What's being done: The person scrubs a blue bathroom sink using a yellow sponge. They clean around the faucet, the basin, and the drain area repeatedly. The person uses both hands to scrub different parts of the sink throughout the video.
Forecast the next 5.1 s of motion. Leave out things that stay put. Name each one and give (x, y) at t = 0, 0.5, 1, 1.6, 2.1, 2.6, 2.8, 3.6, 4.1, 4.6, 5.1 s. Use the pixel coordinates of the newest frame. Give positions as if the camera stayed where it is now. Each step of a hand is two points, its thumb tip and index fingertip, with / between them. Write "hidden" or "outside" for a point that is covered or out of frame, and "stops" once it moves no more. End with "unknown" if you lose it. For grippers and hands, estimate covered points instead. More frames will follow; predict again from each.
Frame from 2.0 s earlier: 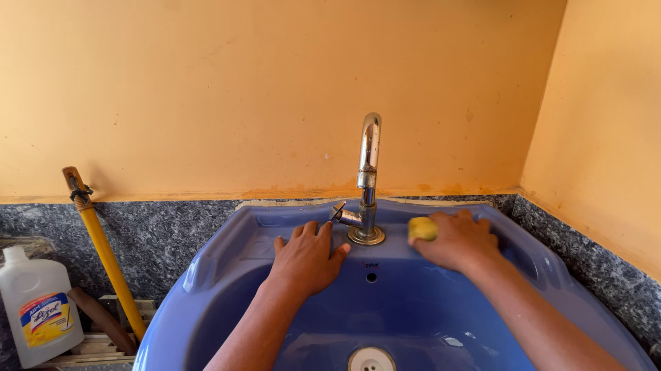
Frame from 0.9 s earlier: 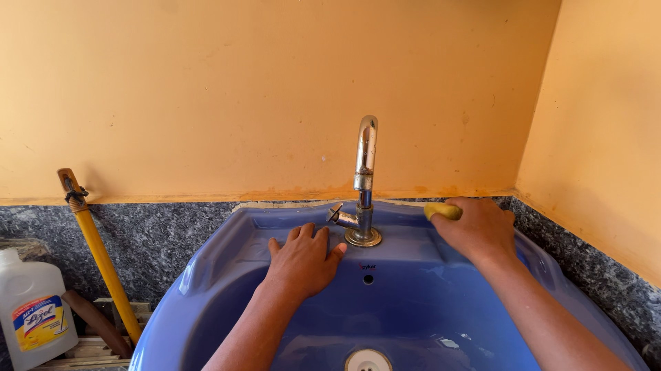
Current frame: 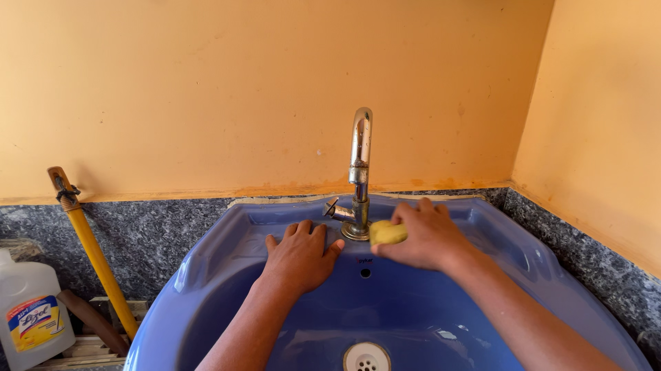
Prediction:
yellow sponge: (388, 233) (390, 232) (404, 227) (404, 224) (414, 221) (408, 225) (392, 227) (389, 232) (380, 238) (383, 233) (392, 231)
left hand: (340, 240)/(321, 232) (341, 242)/(321, 233) (341, 242)/(322, 233) (340, 243)/(340, 227) (338, 245)/(347, 228) (337, 244)/(341, 230) (337, 246)/(348, 227) (335, 252)/(346, 227) stops
right hand: (379, 255)/(399, 225) (385, 245)/(392, 228) (397, 239)/(407, 225) (399, 237)/(410, 225) (407, 233)/(420, 228) (404, 238)/(416, 226) (388, 243)/(396, 223) (389, 253)/(394, 222) (382, 259)/(381, 228) (381, 254)/(385, 224) (390, 250)/(396, 222)

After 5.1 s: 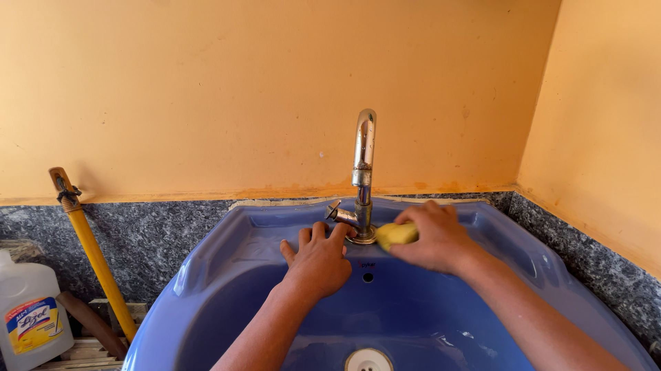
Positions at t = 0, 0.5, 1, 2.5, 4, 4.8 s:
yellow sponge: (397, 235) (399, 232) (418, 228) (388, 242) (417, 233) (375, 242)
left hand: (340, 258)/(350, 231) (341, 254)/(340, 234) (340, 252)/(341, 233) (335, 237)/(319, 234) (340, 238)/(318, 235) (343, 241)/(317, 234)
right hand: (394, 254)/(401, 226) (393, 250)/(407, 222) (412, 246)/(428, 221) (387, 259)/(394, 233) (415, 242)/(426, 226) (370, 262)/(377, 233)

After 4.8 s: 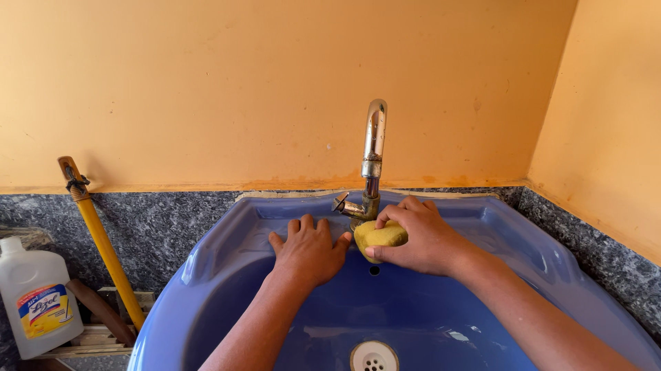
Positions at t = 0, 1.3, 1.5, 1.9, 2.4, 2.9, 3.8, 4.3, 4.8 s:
yellow sponge: (380, 237) (371, 242) (407, 228) (391, 232) (387, 239) (397, 233) (419, 228) (402, 231) (390, 236)
left hand: (348, 235)/(321, 228) (329, 239)/(324, 233) (328, 241)/(330, 222) (330, 251)/(340, 224) (330, 250)/(340, 226) (330, 244)/(328, 227) (328, 251)/(339, 225) (327, 247)/(332, 223) (328, 245)/(330, 218)
right hand: (376, 257)/(382, 229) (365, 259)/(370, 230) (403, 238)/(417, 222) (390, 245)/(400, 225) (388, 255)/(392, 232) (390, 249)/(402, 226) (419, 236)/(427, 220) (401, 244)/(409, 222) (392, 251)/(397, 229)

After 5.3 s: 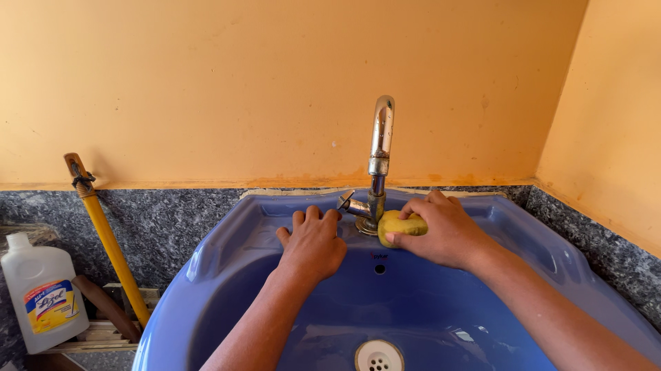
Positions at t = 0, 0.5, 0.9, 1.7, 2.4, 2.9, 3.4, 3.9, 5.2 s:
yellow sponge: (401, 227) (394, 231) (429, 221) (408, 233) (445, 219) (426, 221) (415, 245) (411, 230) (429, 220)
left hand: (331, 243)/(334, 218) (333, 246)/(341, 223) (333, 250)/(342, 219) (339, 235)/(334, 227) (344, 234)/(329, 232) (345, 233)/(331, 232) (348, 236)/(334, 235) (350, 236)/(335, 234) (350, 238)/(346, 226)
right hand: (392, 241)/(405, 221) (392, 250)/(399, 224) (414, 234)/(439, 214) (404, 259)/(414, 229) (447, 232)/(442, 215) (428, 232)/(427, 213) (418, 252)/(410, 240) (399, 250)/(408, 219) (434, 232)/(437, 214)

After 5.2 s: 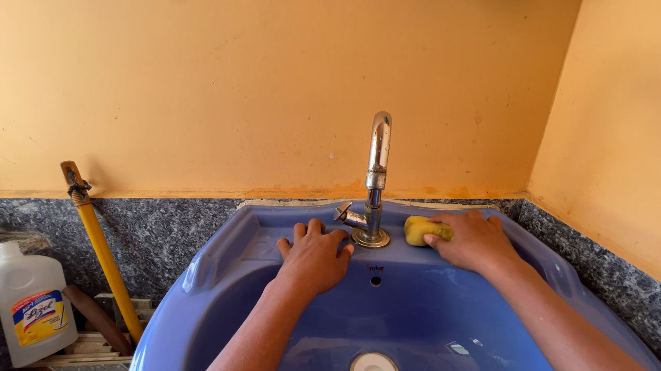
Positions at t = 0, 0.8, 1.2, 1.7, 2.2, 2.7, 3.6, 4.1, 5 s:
yellow sponge: (426, 231) (448, 207) (406, 220) (429, 230) (437, 240) (393, 242) (352, 243) (307, 234) (285, 228)
left hand: (349, 249)/(345, 236) (351, 251)/(336, 239) (351, 248)/(334, 239) (350, 247)/(333, 242) (346, 246)/(344, 235) (331, 255)/(338, 242) (362, 251)/(345, 214) (328, 241)/(305, 226) (303, 240)/(289, 228)
right hand: (431, 243)/(434, 225) (461, 209)/(457, 197) (411, 222)/(406, 216) (417, 242)/(445, 231) (429, 249)/(444, 230) (381, 255)/(394, 233) (382, 252)/(364, 235) (399, 242)/(399, 238) (398, 249)/(399, 246)

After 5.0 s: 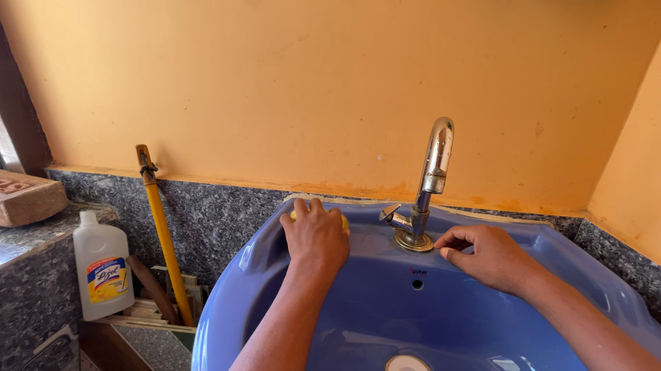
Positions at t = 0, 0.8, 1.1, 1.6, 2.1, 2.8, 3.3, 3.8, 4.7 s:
yellow sponge: (328, 220) hidden hidden hidden (289, 200) (355, 224) (410, 243) (423, 253) (471, 242)
left hand: (345, 233)/(332, 220) (302, 244)/(285, 218) (296, 235)/(283, 203) (293, 238)/(284, 203) (292, 233)/(295, 204) (359, 239)/(344, 214) (393, 258)/(386, 240) (411, 275)/(409, 250) (389, 249)/(370, 237)
right hand: (440, 253)/(440, 250) (439, 258)/(438, 253) (438, 258)/(437, 255) (435, 262)/(435, 256) (437, 265)/(436, 260) (439, 262)/(438, 257) (411, 278)/(405, 227) (429, 266)/(414, 231) (469, 249)/(469, 228)

